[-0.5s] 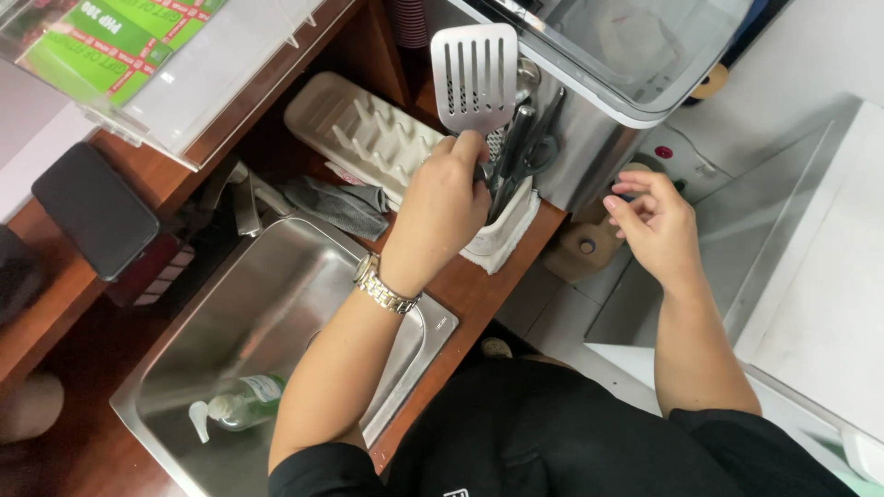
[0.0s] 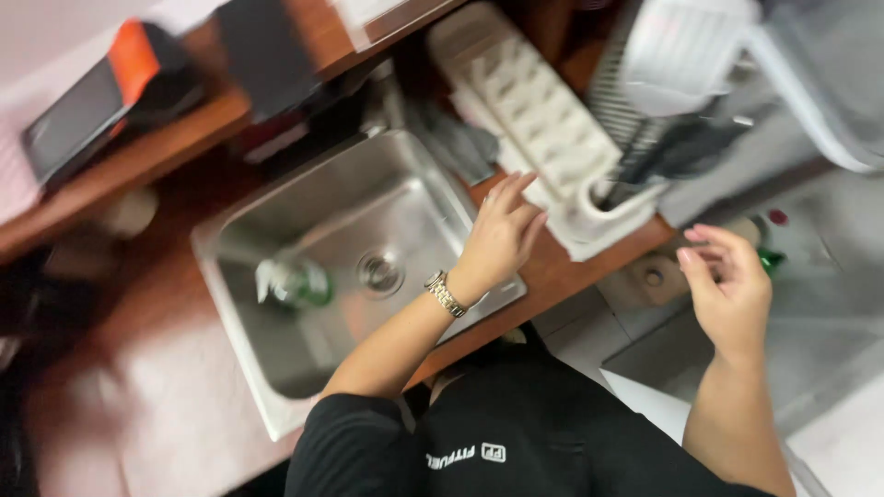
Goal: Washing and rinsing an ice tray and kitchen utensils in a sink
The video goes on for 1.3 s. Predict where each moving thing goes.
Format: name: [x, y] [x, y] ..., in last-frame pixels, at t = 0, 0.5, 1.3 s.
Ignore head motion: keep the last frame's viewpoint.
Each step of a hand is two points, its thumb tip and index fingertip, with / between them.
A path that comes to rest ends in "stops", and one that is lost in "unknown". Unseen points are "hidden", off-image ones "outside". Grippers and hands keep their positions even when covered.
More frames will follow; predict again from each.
left hand: [544, 219]/[541, 212] [370, 348]/[361, 338] [271, 430]/[274, 410]
right hand: [685, 251]/[696, 234] [389, 308]/[388, 312] [233, 84]/[269, 4]

